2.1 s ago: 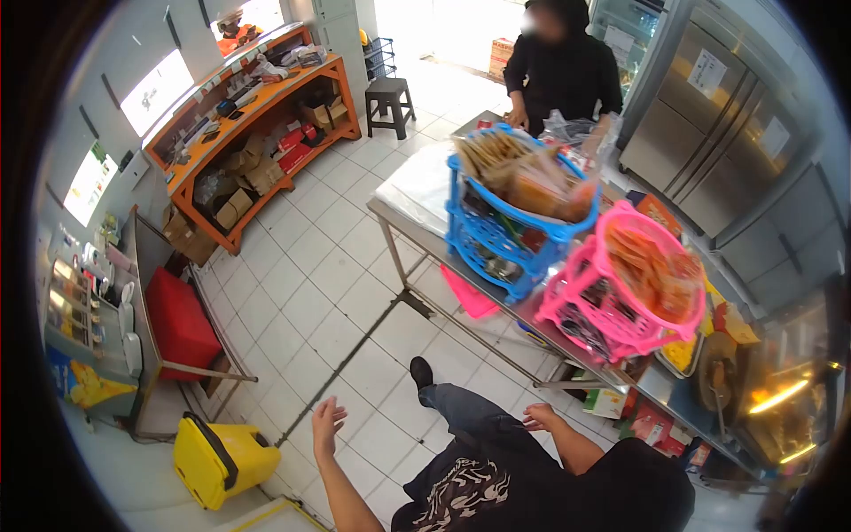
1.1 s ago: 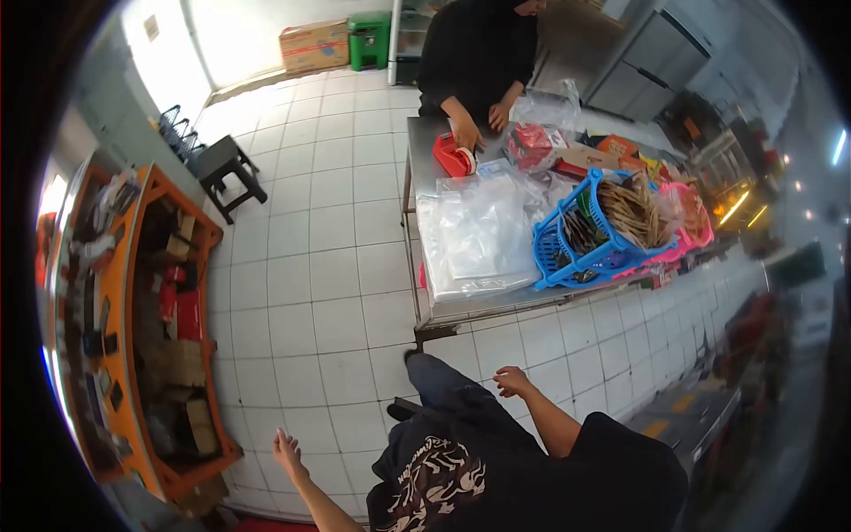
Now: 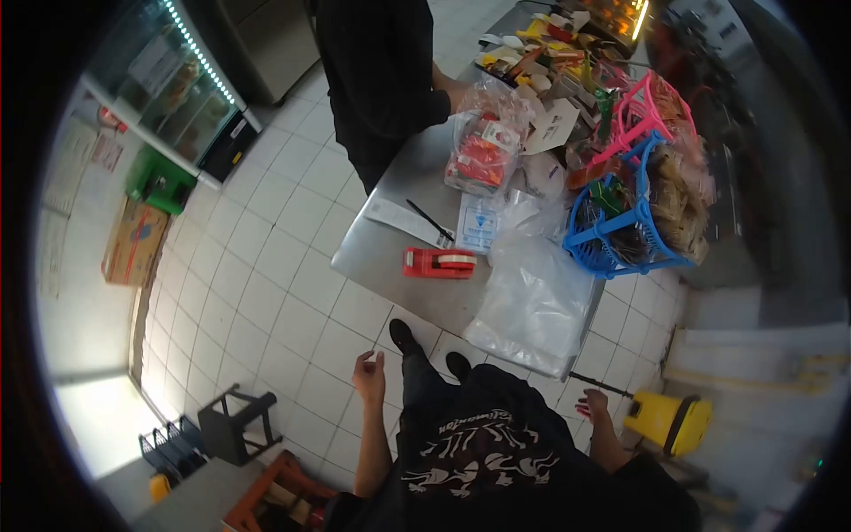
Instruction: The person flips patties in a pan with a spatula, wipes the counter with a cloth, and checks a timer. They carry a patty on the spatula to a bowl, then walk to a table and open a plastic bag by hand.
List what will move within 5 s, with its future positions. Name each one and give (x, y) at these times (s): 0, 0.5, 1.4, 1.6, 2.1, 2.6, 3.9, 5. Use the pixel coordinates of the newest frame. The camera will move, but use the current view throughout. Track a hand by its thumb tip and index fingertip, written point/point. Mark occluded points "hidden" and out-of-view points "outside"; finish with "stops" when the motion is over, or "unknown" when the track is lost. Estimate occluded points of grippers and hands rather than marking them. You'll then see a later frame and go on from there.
red tape dispenser: (439, 263) (439, 263) (444, 273) (456, 284) (460, 287) (472, 282) stops
left hand: (381, 351)/(373, 352) (470, 312)/(465, 305) (439, 287)/(423, 263) (454, 305)/(436, 283) (457, 318)/(443, 285) (461, 308)/(452, 300) (511, 319)/(515, 308) (544, 308)/(549, 281)
right hand: (585, 385)/(584, 385) (523, 322)/(562, 306) (530, 323)/(546, 324) (535, 317)/(545, 324) (542, 310)/(542, 321) (527, 301)/(539, 288) (531, 289)/(534, 287) (553, 301)/(548, 300)

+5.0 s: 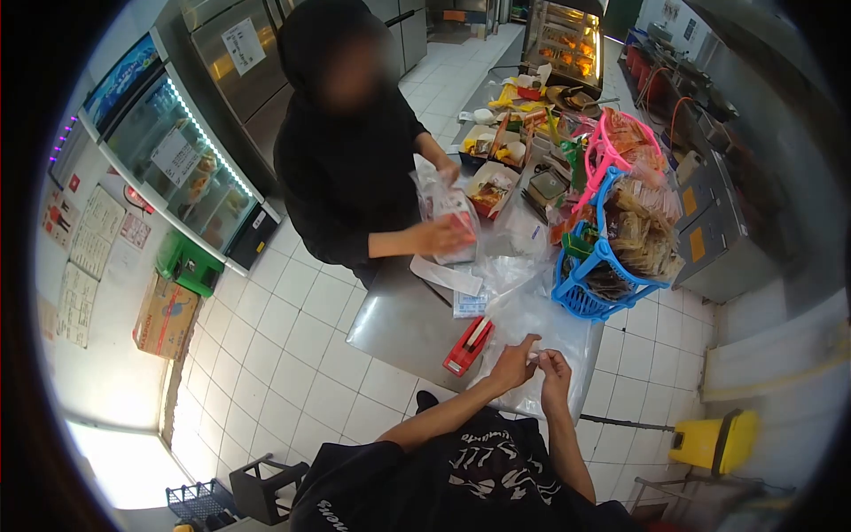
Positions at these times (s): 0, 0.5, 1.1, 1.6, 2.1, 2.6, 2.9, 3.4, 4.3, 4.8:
large clear plastic bag: (536, 352) (603, 371) (572, 389) (569, 372) (604, 424) (588, 411) (508, 379) (566, 409) (580, 392) (578, 403)
left hand: (537, 358)/(539, 333) (555, 365)/(548, 319) (561, 372)/(561, 357) (443, 329)/(546, 328) (509, 377)/(518, 376) (489, 369)/(499, 368) (548, 384)/(544, 373) (484, 409)/(488, 416) (533, 385)/(538, 381) (493, 440)/(490, 433)
right hand: (542, 350)/(538, 350) (649, 353)/(632, 343) (625, 368)/(630, 348) (700, 370)/(728, 353) (721, 433)/(741, 426) (684, 393)/(705, 383) (530, 397)/(547, 377) (618, 394)/(626, 390) (614, 379)/(627, 369) (616, 390)/(622, 378)

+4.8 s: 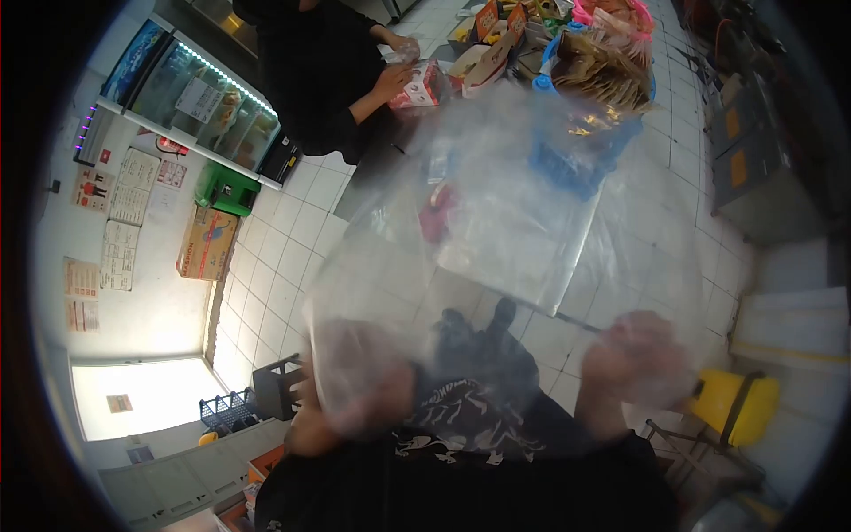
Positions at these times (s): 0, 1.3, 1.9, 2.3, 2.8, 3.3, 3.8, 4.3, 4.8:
large clear plastic bag: (505, 253) (392, 360) (385, 351) (397, 363) (389, 369) (416, 381) (437, 363) (414, 342) (408, 318)
left hand: (390, 272)/(377, 257) (337, 373)/(334, 370) (308, 347)/(311, 348) (345, 355)/(349, 350) (340, 350)/(346, 333) (366, 391)/(374, 383) (395, 379)/(386, 334) (385, 361)/(367, 305) (388, 338)/(357, 308)
right hand: (578, 260)/(586, 246) (460, 332)/(458, 307) (482, 329)/(462, 322) (466, 336)/(454, 340) (452, 349)/(459, 331) (449, 389)/(466, 361) (457, 388)/(472, 347) (442, 373)/(456, 349) (437, 332)/(437, 308)

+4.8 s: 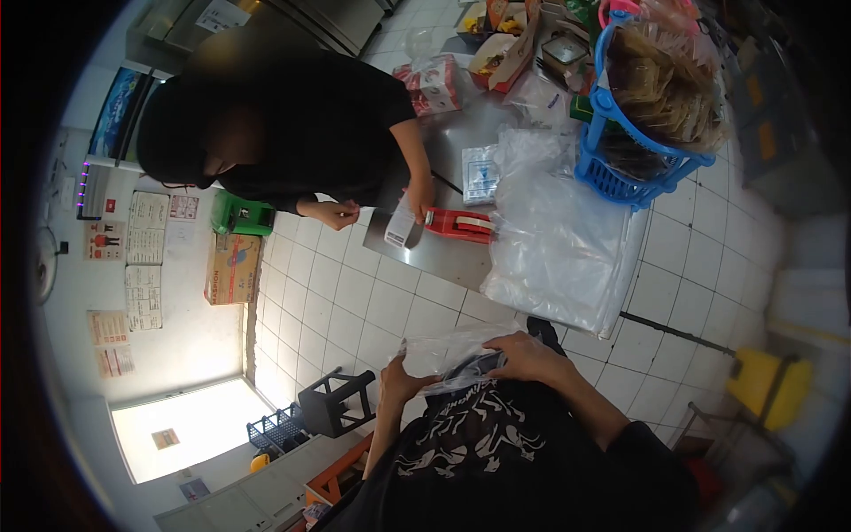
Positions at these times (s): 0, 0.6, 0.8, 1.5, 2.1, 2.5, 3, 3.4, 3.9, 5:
large clear plastic bag: (459, 356) (471, 339) (471, 333) (454, 280) (456, 290) (462, 297) (459, 295) (468, 303) (477, 301) (451, 291)
small clear plastic bag: (535, 157) (535, 157) (521, 153) (535, 160) (524, 156) (521, 155) (507, 129) (506, 255) (483, 249) (568, 178)
left hand: (440, 377)/(403, 347) (443, 347)/(423, 330) (443, 344)/(426, 330) (453, 272)/(456, 262) (445, 271)/(444, 254) (454, 280)/(450, 263) (453, 267)/(452, 247) (477, 270)/(475, 233) (483, 258)/(474, 237) (407, 254)/(411, 252)
right hand: (491, 373)/(488, 344) (530, 155)/(530, 141) (538, 151)/(539, 142) (599, 137)/(602, 126) (526, 142)/(544, 137) (538, 131)/(547, 132) (541, 132)/(536, 139) (488, 239)/(488, 212) (461, 245)/(459, 197) (603, 156)/(602, 130)

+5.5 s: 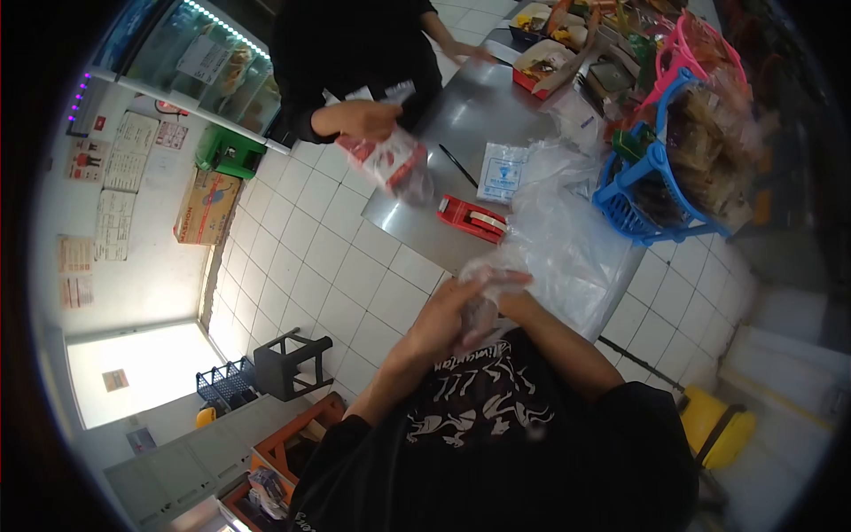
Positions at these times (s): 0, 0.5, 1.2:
small clear plastic bag: (492, 283) (555, 202) (533, 207)
left hand: (477, 257)/(508, 260) (533, 204)/(513, 185) (392, 199)/(350, 188)
right hand: (469, 295)/(464, 274) (571, 224)/(571, 203) (623, 248)/(630, 232)

